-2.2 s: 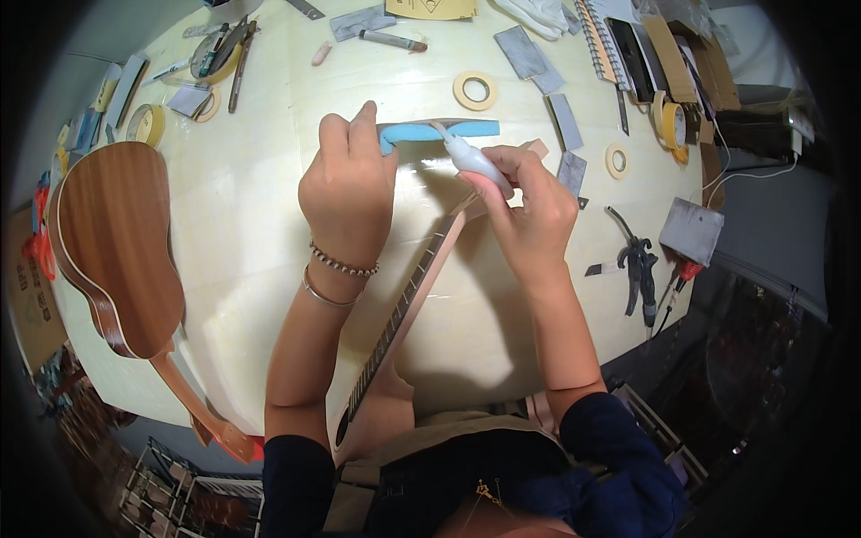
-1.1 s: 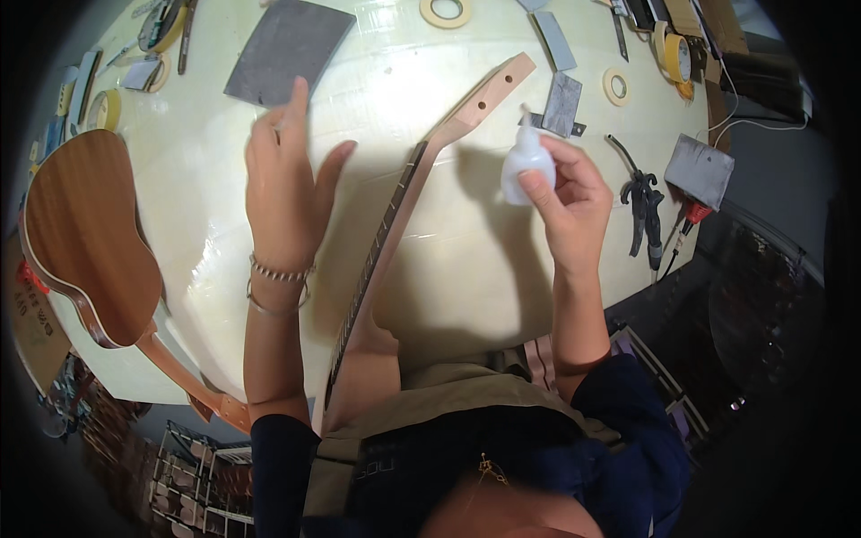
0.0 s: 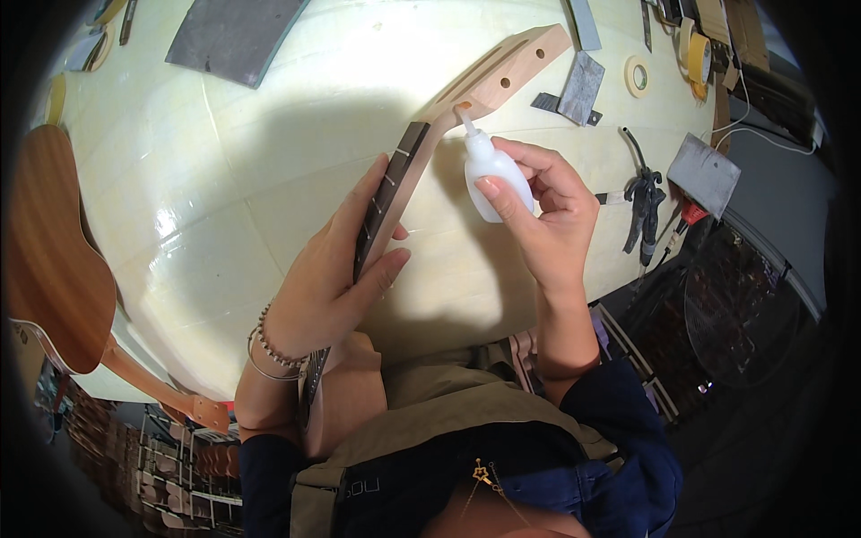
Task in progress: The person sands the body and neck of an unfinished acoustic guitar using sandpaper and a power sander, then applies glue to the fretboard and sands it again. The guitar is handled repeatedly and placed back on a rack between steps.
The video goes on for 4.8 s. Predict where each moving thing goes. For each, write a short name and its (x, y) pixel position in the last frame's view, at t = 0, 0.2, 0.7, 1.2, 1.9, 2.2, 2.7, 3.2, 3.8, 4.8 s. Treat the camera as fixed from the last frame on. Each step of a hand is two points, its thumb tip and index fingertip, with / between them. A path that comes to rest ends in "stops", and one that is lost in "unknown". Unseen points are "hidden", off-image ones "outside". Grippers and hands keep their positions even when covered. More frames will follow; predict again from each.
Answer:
unfinished pale wooden guitar: (344, 323) (343, 320) (342, 339) (359, 301) (341, 330) (343, 333) (340, 327) (339, 327) (341, 329) (331, 352)
white glue bottle: (495, 179) (494, 175) outside (313, 17) stops
small gray sandpaper pad: outside outside outside outside (459, 166) (442, 151) (452, 102) (448, 114) (453, 87) outside
right hand: (481, 178)/(498, 141) (482, 175)/(501, 138) outside outside (472, 175)/(468, 131) (424, 185)/(435, 128) (440, 132)/(438, 75) (430, 148)/(441, 88) (424, 140)/(446, 77) (298, 31)/(347, 16)

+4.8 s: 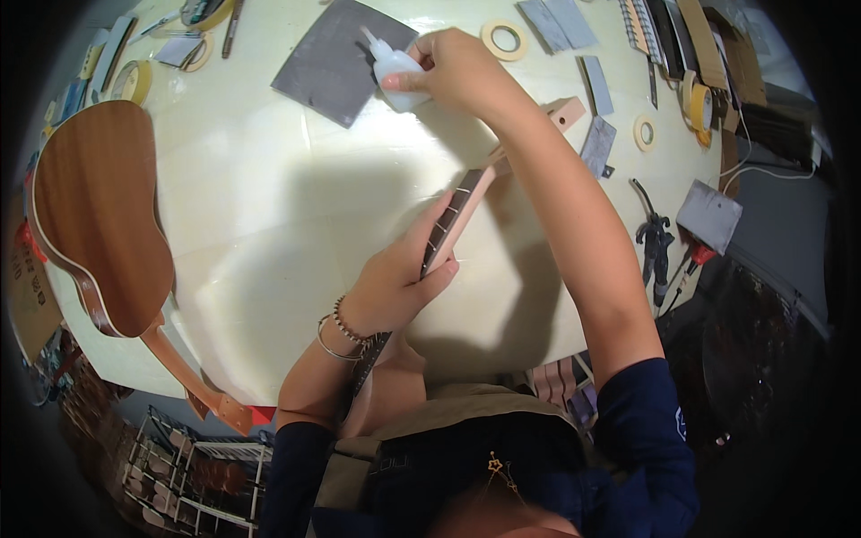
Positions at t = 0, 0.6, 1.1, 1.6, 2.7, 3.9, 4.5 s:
unfinished pale wooden guitar: (390, 343) (396, 329) stops
white glue bottle: (398, 77) (516, 239) (514, 223) (521, 226) (388, 83) stops
small gray sandpaper pad: (546, 24) (546, 24) (546, 24) (546, 24) (546, 24) (483, 155) hidden
right hand: (382, 89)/(417, 81) (509, 240)/(511, 231) (509, 221)/(508, 218) (512, 223)/(512, 220) (555, 9)/(577, 21) (469, 199)/(476, 162) (609, 54)/(630, 32)

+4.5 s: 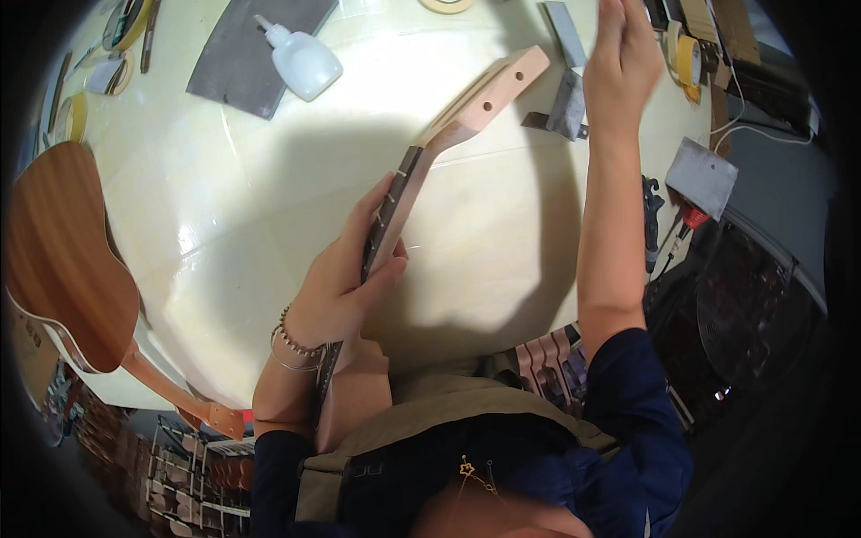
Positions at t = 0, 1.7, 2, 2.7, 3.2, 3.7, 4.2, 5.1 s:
narrow folded gray sandpaper: (564, 32) (447, 105) (528, 65) (441, 136) (435, 153) (431, 156) (556, 87) (436, 160)
right hand: outside (438, 157)/(435, 115) (498, 120)/(495, 69) (438, 161)/(424, 130) (429, 177)/(426, 141) (424, 177)/(427, 138) (514, 132)/(520, 94) (436, 179)/(438, 146)

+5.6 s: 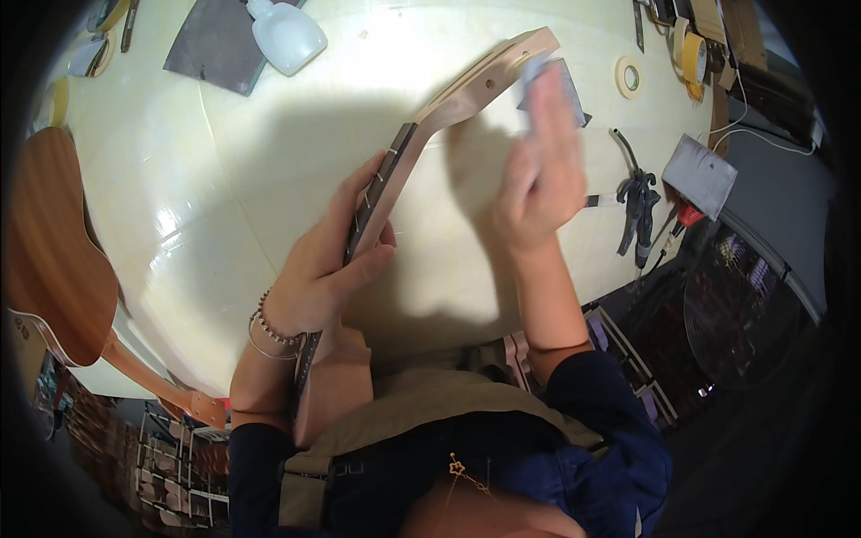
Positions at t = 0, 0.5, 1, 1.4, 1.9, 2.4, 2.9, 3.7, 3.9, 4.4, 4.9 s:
unfinished pale wooden guitar: (330, 316) (332, 318) (330, 319) (334, 318) (331, 321) (332, 318) (332, 321) outside outside outside outside
narrow folded gray sandpaper: (535, 83) (426, 114) (423, 118) (417, 108) (472, 62) (426, 116) (581, 11) stops
right hand: (508, 128)/(523, 81) (433, 150)/(436, 114) (428, 144)/(436, 105) (429, 154)/(431, 116) (468, 120)/(477, 80) (463, 139)/(465, 96) (458, 98)/(526, 34) (499, 239)/(471, 219) (537, 236)/(487, 222) (529, 237)/(474, 249) (447, 240)/(394, 268)

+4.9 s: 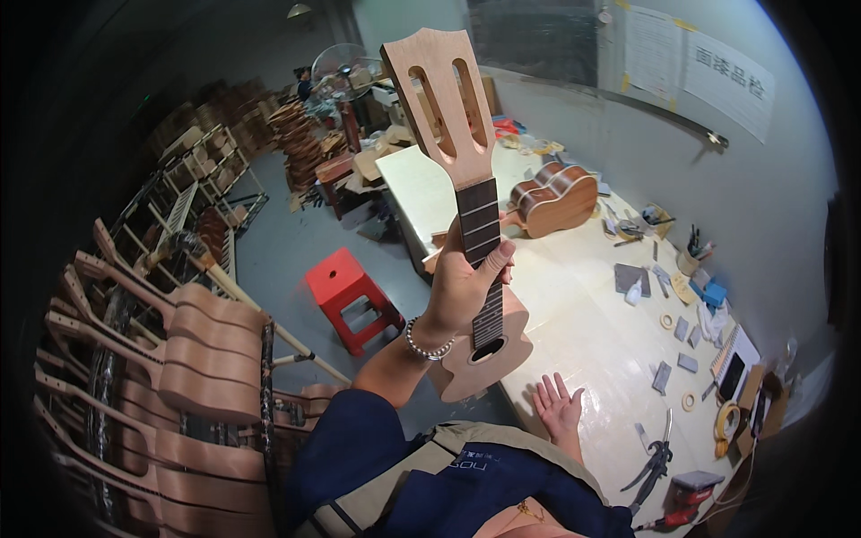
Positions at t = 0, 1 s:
unfinished pale wooden guitar: (482, 276) (242, 420)
left hand: (510, 243)/(499, 216) (122, 349)/(109, 338)
right hand: (584, 387)/(554, 374) (495, 379)/(472, 388)

